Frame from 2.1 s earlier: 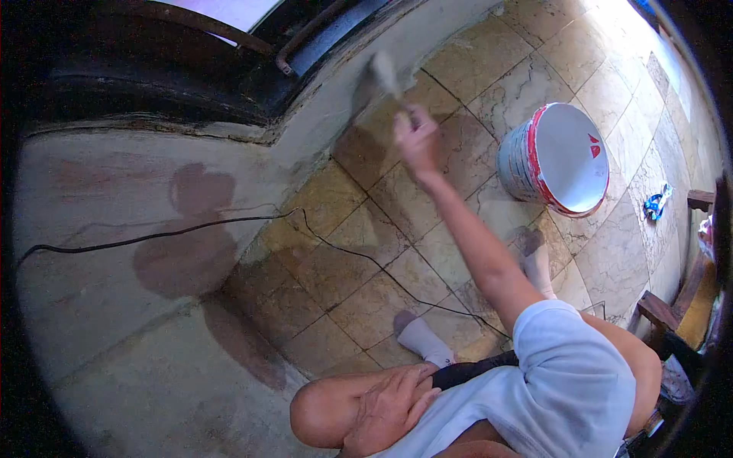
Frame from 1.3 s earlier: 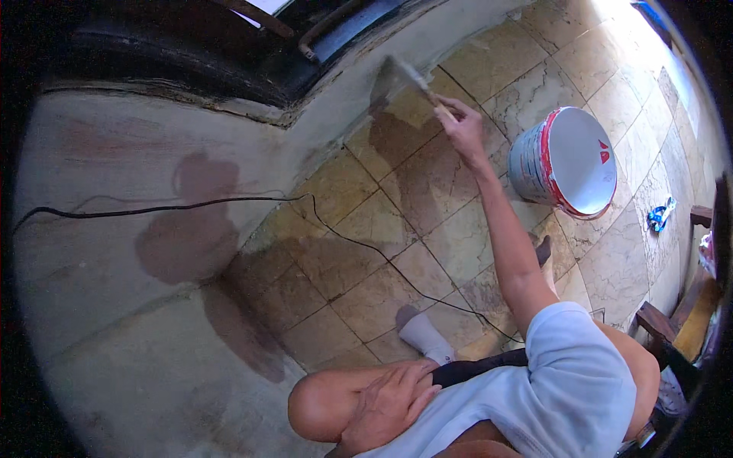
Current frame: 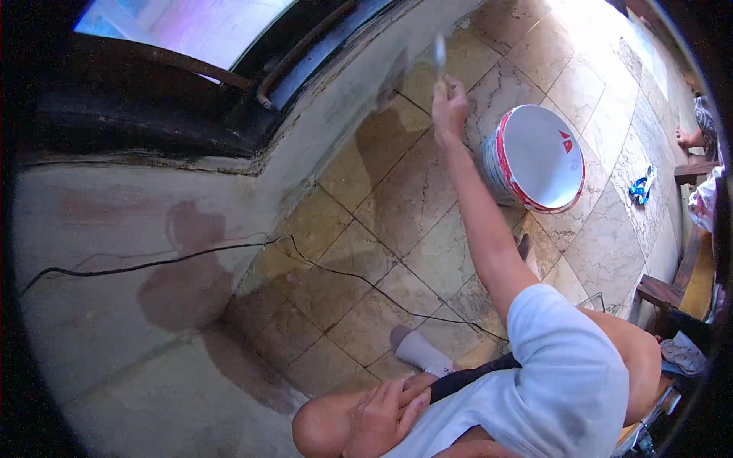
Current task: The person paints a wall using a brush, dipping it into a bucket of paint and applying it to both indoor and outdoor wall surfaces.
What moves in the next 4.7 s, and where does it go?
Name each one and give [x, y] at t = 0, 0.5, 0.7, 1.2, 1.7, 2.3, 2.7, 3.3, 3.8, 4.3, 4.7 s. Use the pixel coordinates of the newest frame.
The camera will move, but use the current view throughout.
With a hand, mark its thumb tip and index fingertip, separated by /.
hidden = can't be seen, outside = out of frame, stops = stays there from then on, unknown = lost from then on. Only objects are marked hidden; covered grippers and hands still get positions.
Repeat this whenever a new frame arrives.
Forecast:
wide paintbrush with wooden handle: [441, 64] [361, 123] [434, 61] [434, 29] [312, 183] [337, 141] [369, 141] [541, 159] [561, 152] [563, 166] [497, 95]
white paint bucket with red rim: [534, 159] [534, 159] [534, 159] [534, 159] [534, 159] [534, 159] [534, 159] [534, 159] [534, 159] [527, 153] [547, 142]
left hand: [420, 399]/[405, 375] [419, 398]/[405, 375] [423, 395]/[409, 372] [425, 395]/[410, 370] [421, 397]/[408, 374] [426, 400]/[412, 377] [426, 406]/[415, 382] [422, 408]/[408, 381] [373, 275]/[372, 260] [508, 213]/[492, 175] [529, 226]/[517, 193]
right hand: [428, 83]/[435, 78] [379, 139]/[384, 129] [433, 82]/[439, 77] [425, 43]/[435, 39] [331, 204]/[331, 192] [345, 167]/[347, 155] [417, 146]/[406, 135] [545, 155]/[551, 153] [594, 161]/[584, 152] [596, 192]/[580, 180] [533, 130]/[517, 117]

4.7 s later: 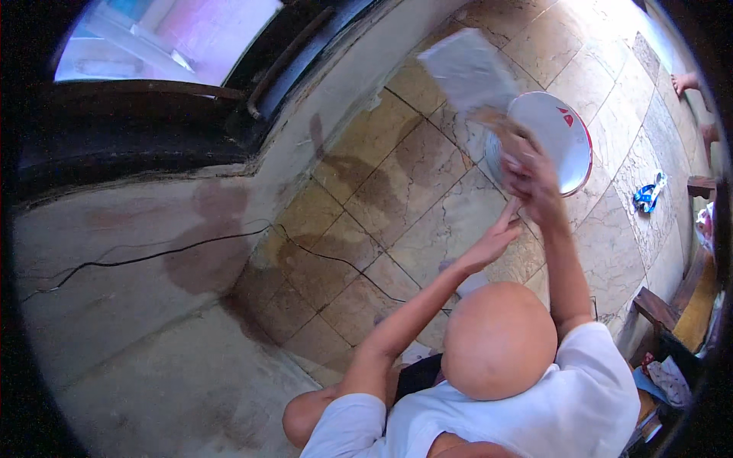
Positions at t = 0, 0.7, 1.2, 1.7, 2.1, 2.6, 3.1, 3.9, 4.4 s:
wide paintbrush with wooden handle: [483, 97] [349, 117] [333, 136] [313, 160] [336, 147] [370, 103] [376, 88] [337, 162] [375, 107]
left hand: [518, 229]/[511, 194] [328, 381]/[312, 351] [313, 370]/[293, 342] [316, 366]/[298, 336] stops
right hand: [518, 137]/[507, 120] [356, 138]/[358, 120] [352, 149]/[350, 136] [332, 170]/[328, 153] [361, 147]/[359, 141] [380, 127]/[381, 118] [381, 113]/[382, 106] [356, 174]/[352, 161] [371, 126]/[386, 109]

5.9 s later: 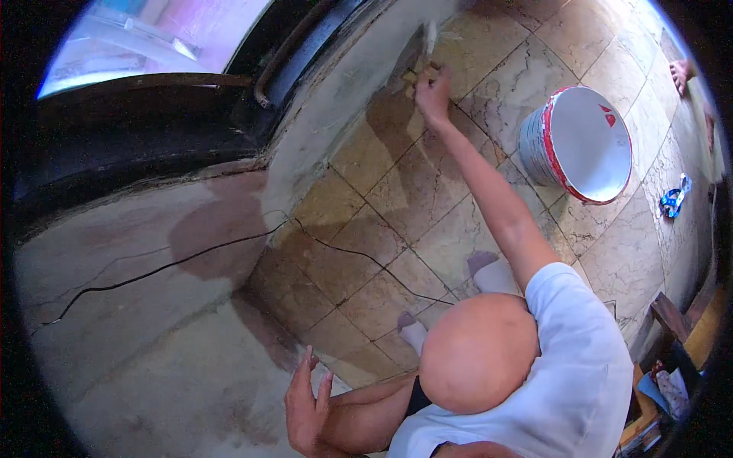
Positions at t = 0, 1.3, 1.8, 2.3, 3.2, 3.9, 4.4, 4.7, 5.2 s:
wide paintbrush with wooden handle: [427, 54] [344, 171] [319, 190] [359, 135] [331, 186] [325, 192] [389, 83] [328, 184] [344, 116]
right hand: [416, 72]/[426, 66] [353, 193]/[362, 177] [325, 212]/[342, 187] [354, 165]/[372, 149] [355, 194]/[350, 183] [340, 212]/[342, 193] [384, 107]/[395, 94] [349, 206]/[349, 190] [347, 148]/[354, 134]

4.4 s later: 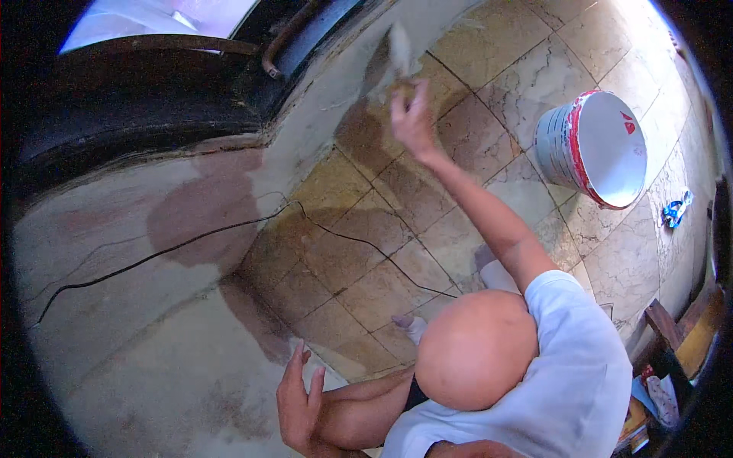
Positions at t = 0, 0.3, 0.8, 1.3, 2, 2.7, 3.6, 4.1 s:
wide paintbrush with wooden handle: [403, 64] [331, 167] [355, 95] [448, 20] [468, 14] [425, 62] [345, 129] [358, 93]
right hand: [396, 88]/[408, 76] [353, 191]/[354, 173] [355, 128]/[364, 114] [442, 43]/[452, 33] [461, 37]/[475, 28] [421, 90]/[432, 78] [354, 159]/[358, 139] [355, 128]/[365, 109]

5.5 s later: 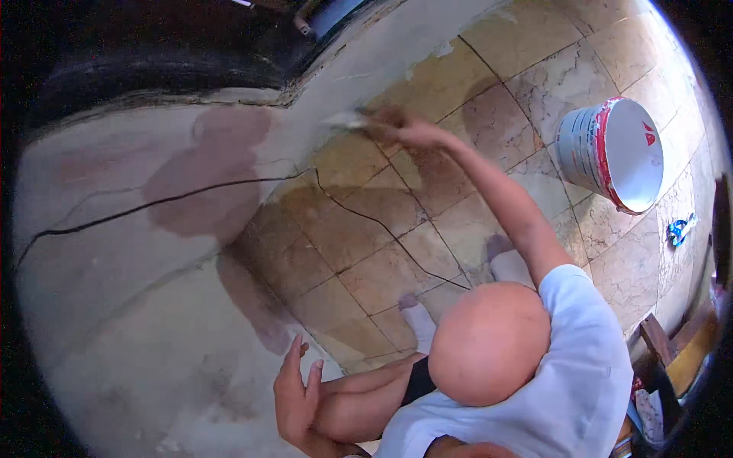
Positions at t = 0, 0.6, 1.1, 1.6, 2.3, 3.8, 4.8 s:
wide paintbrush with wooden handle: [357, 121] [357, 126] [330, 155] [413, 83] [334, 147] [390, 91] [401, 109]
left hand: [318, 361]/[299, 334] [318, 357]/[299, 331] [320, 354]/[301, 327] [320, 355]/[299, 328] [325, 354]/[305, 325] [328, 347]/[308, 314] [348, 331]/[336, 291]
right hand: [380, 132]/[373, 120] [372, 136]/[368, 123] [359, 160]/[350, 144] [434, 110]/[425, 96] [366, 151]/[354, 136] [425, 92]/[417, 82] [413, 128]/[417, 113]

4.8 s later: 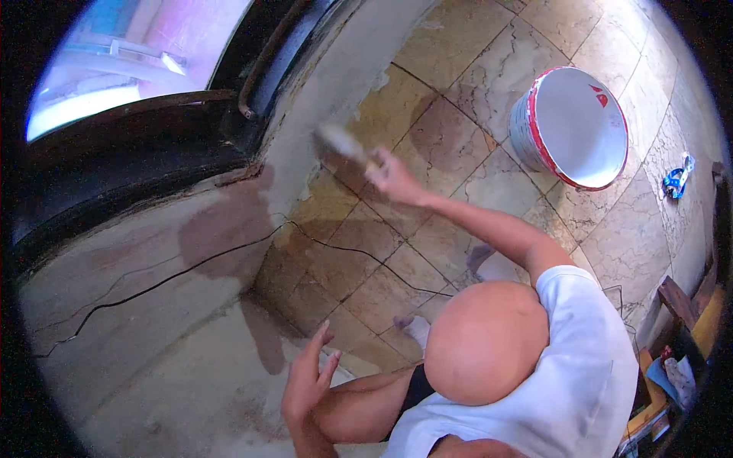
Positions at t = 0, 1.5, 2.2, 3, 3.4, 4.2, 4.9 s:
wide paintbrush with wooden handle: [353, 151] [341, 156] [354, 129] [372, 105] [326, 135] [320, 185] [384, 52]
left hand: [335, 350]/[321, 319] [379, 367]/[373, 334] [363, 351]/[350, 326] [364, 352]/[350, 327] [363, 350]/[350, 327] [364, 349]/[351, 325] [366, 345]/[352, 319]
right hand: [367, 166]/[370, 149] [372, 163]/[365, 144] [378, 134]/[377, 116] [380, 134]/[382, 114] [342, 159]/[342, 140] [345, 196]/[332, 178] [391, 80]/[392, 64]

